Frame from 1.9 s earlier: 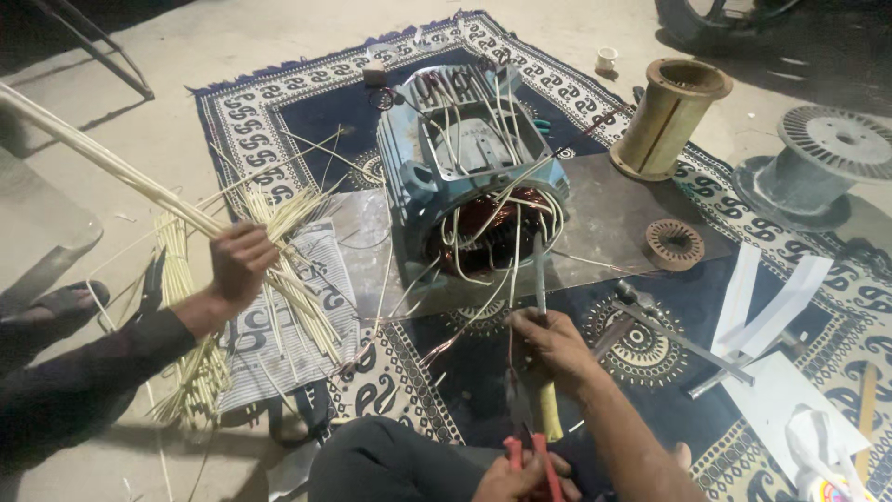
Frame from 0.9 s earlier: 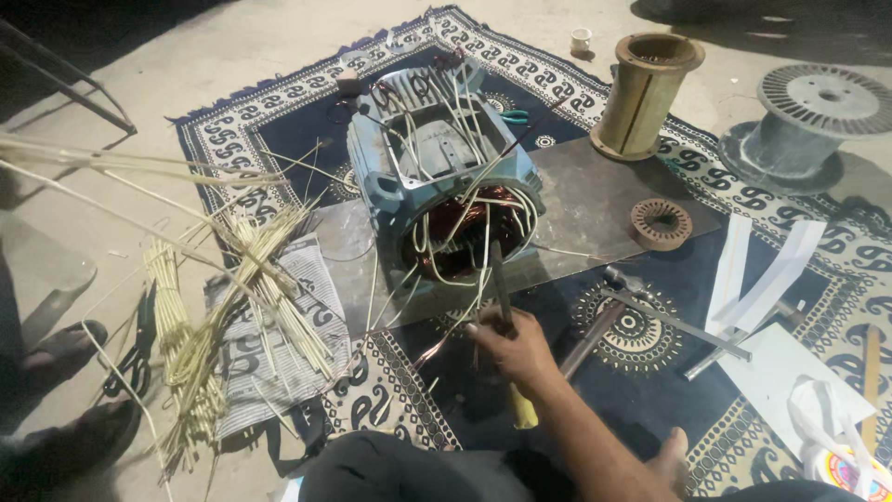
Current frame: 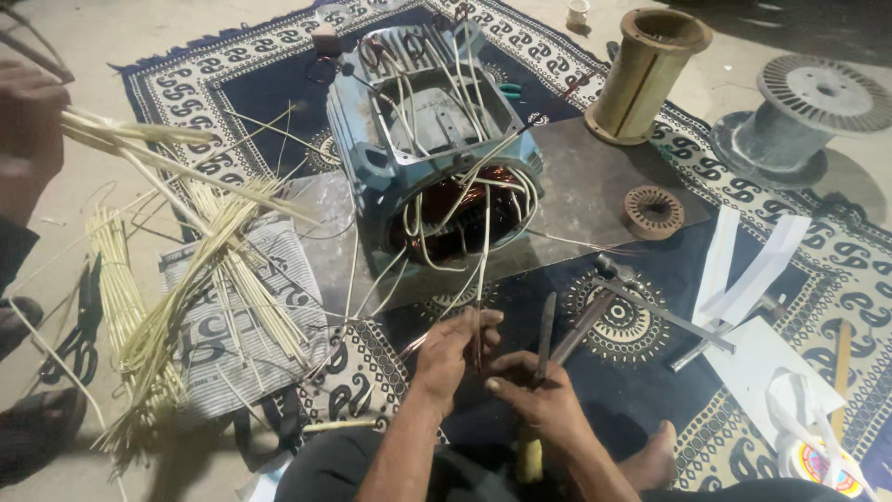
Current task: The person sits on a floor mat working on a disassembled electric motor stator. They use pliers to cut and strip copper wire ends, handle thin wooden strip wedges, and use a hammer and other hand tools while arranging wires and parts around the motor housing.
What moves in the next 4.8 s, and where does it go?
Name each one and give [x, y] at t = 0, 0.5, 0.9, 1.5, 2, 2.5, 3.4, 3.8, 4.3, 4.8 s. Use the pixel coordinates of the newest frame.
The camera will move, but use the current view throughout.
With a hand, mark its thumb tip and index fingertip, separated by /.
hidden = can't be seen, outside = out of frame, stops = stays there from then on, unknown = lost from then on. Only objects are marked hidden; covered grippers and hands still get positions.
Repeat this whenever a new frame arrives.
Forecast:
knife with yellow taped handle: [537, 395] [535, 387] [538, 391] [534, 389] [532, 376] [532, 369] [523, 370] [544, 365] [540, 370] [527, 350]
sleeved copper lead wires: [479, 300] [486, 298] [487, 300] [490, 300] [488, 296] [486, 300] [481, 291] [465, 289] stops
left hand: [476, 315]/[497, 321] [482, 324]/[497, 319] [484, 333]/[491, 319] [489, 334]/[495, 317] [487, 335]/[494, 317] [489, 340]/[492, 322] [480, 326]/[469, 296] [453, 303]/[461, 294] [460, 306]/[461, 300] [444, 314]/[444, 309]
right hand: [491, 386]/[491, 371] [489, 380]/[489, 375] [495, 384]/[496, 374] [488, 386]/[488, 366] [500, 358]/[492, 363] [500, 362]/[490, 368] [491, 363]/[502, 364] [516, 335]/[510, 336] [532, 333]/[511, 334] [498, 317]/[490, 309]

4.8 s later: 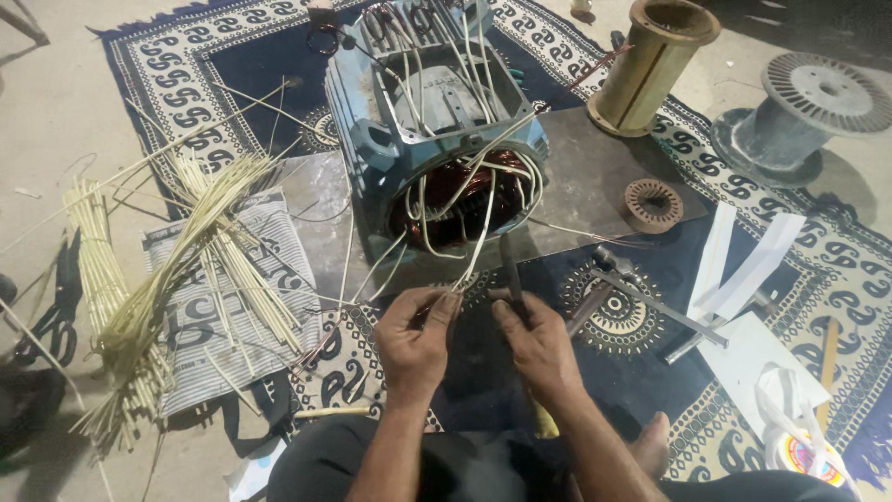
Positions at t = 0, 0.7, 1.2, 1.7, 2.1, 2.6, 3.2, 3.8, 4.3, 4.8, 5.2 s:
knife with yellow taped handle: [527, 339] [476, 342] [479, 361] [531, 358] [548, 299] [534, 278] [577, 300] [560, 334] [560, 311] [551, 292] [571, 292]
sleeved copper lead wires: [461, 280] [459, 284] [486, 242] [477, 279] [468, 277] [483, 267] [501, 266] [497, 262] [517, 256] [519, 239] [513, 245]
left hand: [444, 300]/[444, 296] [421, 305]/[426, 306] [488, 277]/[473, 276] [458, 295]/[479, 295] [460, 308]/[479, 305] [477, 303]/[495, 307] [491, 309]/[508, 312] [491, 290]/[508, 288] [513, 277]/[533, 267] [509, 279]/[525, 242] [511, 277]/[518, 257]
right hand: [499, 305]/[490, 297] [456, 298]/[450, 307] [451, 338]/[448, 338] [530, 322]/[496, 322] [514, 302]/[503, 285] [479, 283]/[484, 269] [539, 292]/[557, 244] [535, 332]/[541, 292] [533, 316]/[540, 273] [524, 274]/[530, 263] [554, 275]/[557, 268]

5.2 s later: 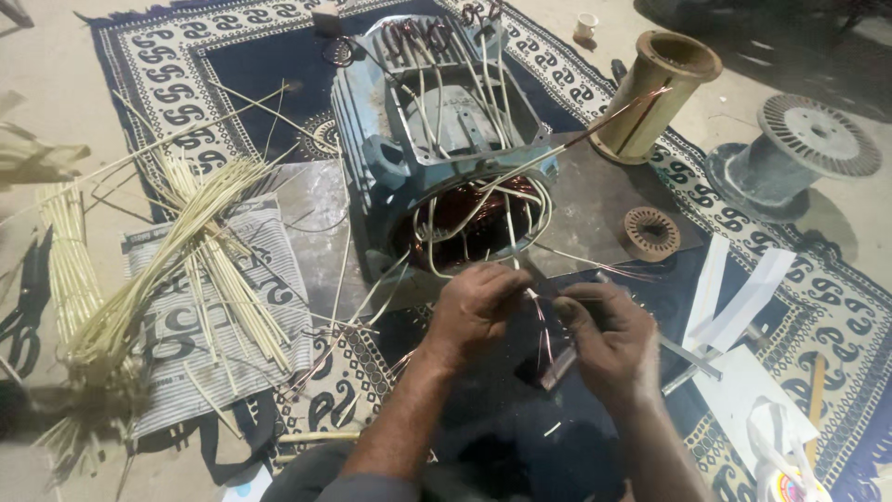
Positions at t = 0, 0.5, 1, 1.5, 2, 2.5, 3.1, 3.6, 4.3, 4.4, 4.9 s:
knife with yellow taped handle: [578, 323] [551, 300] [581, 280] [534, 280] [540, 269] [545, 245] [525, 272] [617, 267] [528, 333] [547, 340] [533, 337]
sleeved copper lead wires: [520, 272] [502, 270] [495, 253] [493, 253] [487, 253] [472, 250] [484, 261] [491, 273] stops
left hand: [516, 304]/[525, 284] [506, 290]/[512, 275] [495, 273]/[504, 276] [485, 274]/[497, 283] [463, 267]/[482, 282] [472, 272]/[489, 291] [466, 273]/[489, 289] [482, 297]/[497, 290] [477, 314]/[496, 298] stops
right hand: [563, 306]/[564, 298] [526, 300]/[522, 275] [563, 241]/[551, 228] [501, 269]/[494, 260] [508, 260]/[495, 235] [492, 253]/[488, 244] [472, 276]/[467, 261] [610, 251]/[598, 238] [502, 305]/[508, 285] [526, 312]/[536, 291] [506, 311]/[518, 294]

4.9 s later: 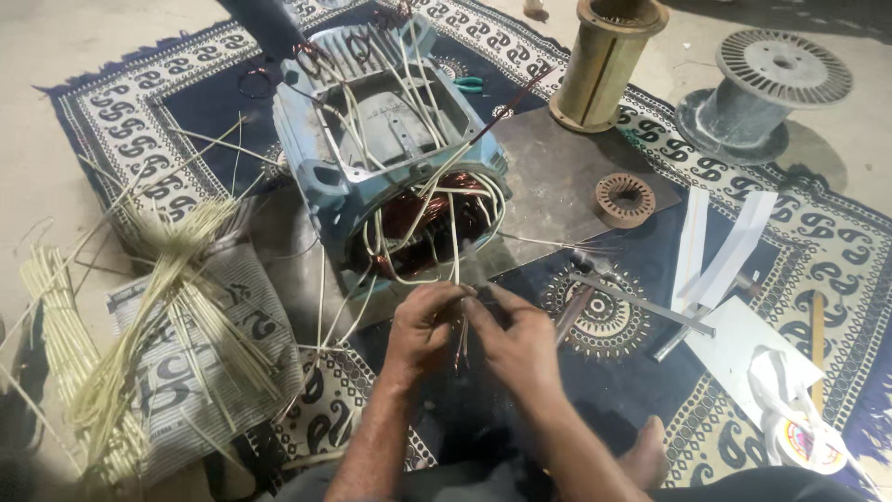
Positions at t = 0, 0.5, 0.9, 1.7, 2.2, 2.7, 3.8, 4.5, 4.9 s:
knife with yellow taped handle: [505, 328] [589, 359] [512, 330] [599, 373] [583, 381] [541, 361] [497, 216] [552, 223] [523, 253]
sleeved copper lead wires: [457, 276] [461, 278] [458, 272] [407, 275] [363, 270] [393, 279] [424, 253] [445, 247] [450, 247]
left hand: [450, 312]/[464, 291] [461, 307]/[472, 291] [459, 316]/[468, 291] [404, 283]/[404, 273] [328, 270]/[339, 266] [327, 276]/[336, 272] [417, 260]/[434, 247] [444, 259]/[458, 271] [456, 269]/[464, 271]
right hand: [472, 307]/[485, 287] [566, 316]/[572, 301] [483, 310]/[482, 288] [570, 354]/[563, 341] [550, 367]/[549, 356] [518, 348]/[511, 321] [418, 244]/[423, 230] [500, 210]/[492, 190] [480, 236]/[482, 231]

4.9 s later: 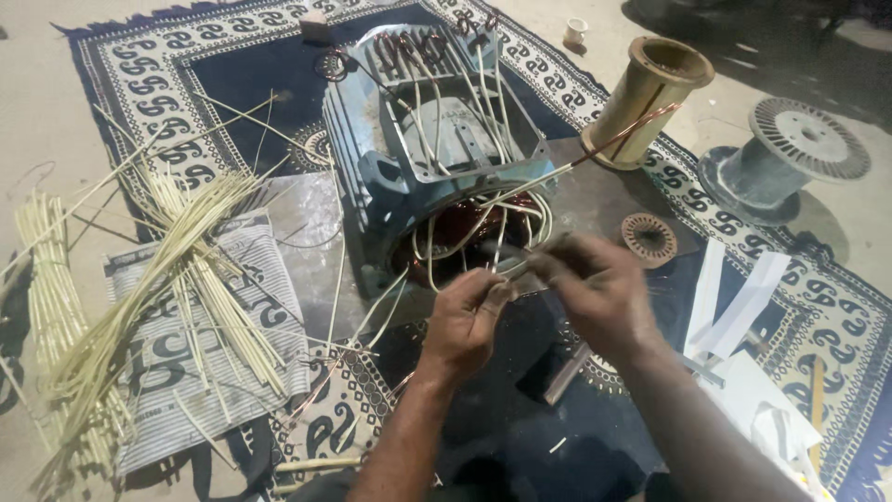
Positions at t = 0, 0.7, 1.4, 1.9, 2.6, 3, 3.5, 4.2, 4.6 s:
knife with yellow taped handle: [578, 286] [590, 299] [637, 307] [592, 359] [615, 415] [575, 366] [635, 377] [613, 268] [592, 260]
sleeved copper lead wires: [495, 266] [503, 271] [508, 281] [512, 291] [516, 293] [510, 277] [496, 272] [504, 264] [500, 265]
left hand: [500, 290]/[504, 293] [515, 300]/[515, 295] [520, 309]/[523, 297] [506, 327]/[529, 306] [522, 331]/[535, 316] [504, 337]/[527, 311] [487, 290]/[502, 282] [512, 300]/[520, 299] [498, 299]/[506, 287]
right hand: [537, 262]/[536, 256] [564, 274]/[561, 269] [601, 284]/[592, 281] [558, 328]/[574, 295] [555, 407]/[575, 366] [520, 343]/[525, 304] [591, 358]/[584, 328] [539, 322]/[544, 300] [514, 314]/[500, 276]

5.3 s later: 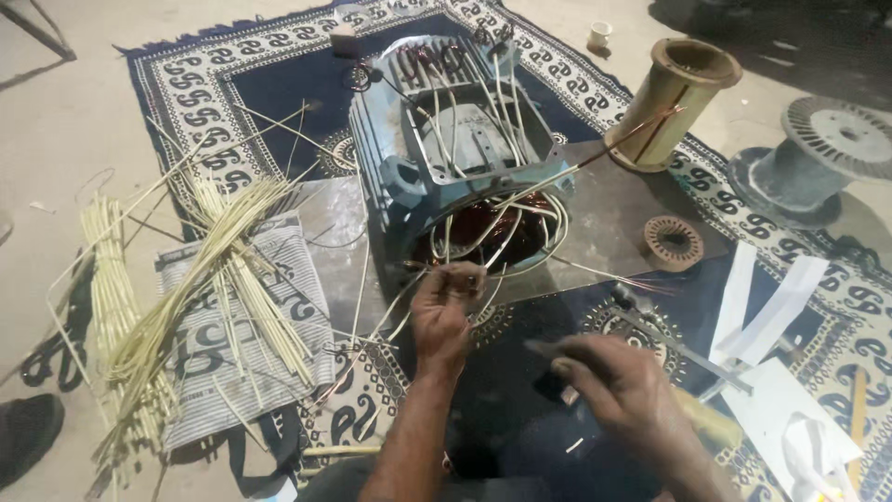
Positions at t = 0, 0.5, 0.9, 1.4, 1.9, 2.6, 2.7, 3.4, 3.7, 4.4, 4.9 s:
knife with yellow taped handle: [641, 386] [605, 437] [582, 341] [525, 191] [510, 179] [508, 179] [502, 178] [509, 184] [605, 351] [532, 434] [558, 378]
sleeved copper lead wires: [482, 268] [451, 273] [464, 277] [449, 274] [467, 281] [476, 287] [472, 287] [506, 284] [518, 283] stops
left hand: [457, 270]/[473, 269] [395, 257]/[411, 252] [411, 259]/[427, 250] [440, 274]/[449, 257] [501, 288]/[504, 290] [492, 290]/[502, 290] [495, 292]/[499, 292] [502, 302]/[494, 287] [507, 305]/[515, 294] [518, 308]/[520, 294] [518, 309]/[518, 292]
right hand: [563, 365]/[559, 349] [544, 401]/[537, 387] [514, 346]/[501, 324] [470, 290]/[462, 277] [472, 299]/[482, 289] [507, 305]/[502, 286] [507, 301]/[498, 287] [382, 309]/[373, 310] [524, 296]/[530, 252] [459, 410]/[489, 380] [479, 357]/[480, 323]

